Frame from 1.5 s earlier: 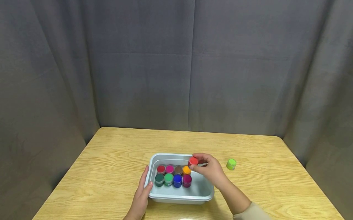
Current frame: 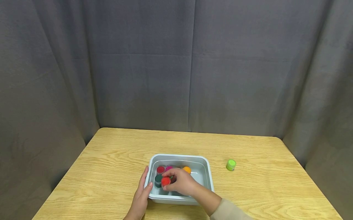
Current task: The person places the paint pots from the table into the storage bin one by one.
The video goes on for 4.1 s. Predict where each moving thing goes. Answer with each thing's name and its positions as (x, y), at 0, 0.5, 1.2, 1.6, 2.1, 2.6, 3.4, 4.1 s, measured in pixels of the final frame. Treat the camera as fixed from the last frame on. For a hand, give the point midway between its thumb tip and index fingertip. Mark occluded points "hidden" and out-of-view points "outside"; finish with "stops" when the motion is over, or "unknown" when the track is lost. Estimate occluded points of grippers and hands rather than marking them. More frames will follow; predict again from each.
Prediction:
bright red paint pot: (166, 182) (164, 184) (164, 184) (163, 188) stops
right hand: (164, 179) (163, 181) (163, 181) (163, 181) (168, 173) (190, 157) (222, 152) (227, 157)

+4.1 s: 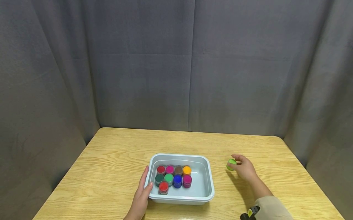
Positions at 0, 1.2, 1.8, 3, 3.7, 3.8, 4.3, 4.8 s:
lime green paint pot: (232, 164) (224, 158) (210, 158) (178, 177) (173, 183) (173, 184) stops
right hand: (227, 157) (220, 152) (207, 153) (176, 173) (171, 180) stops

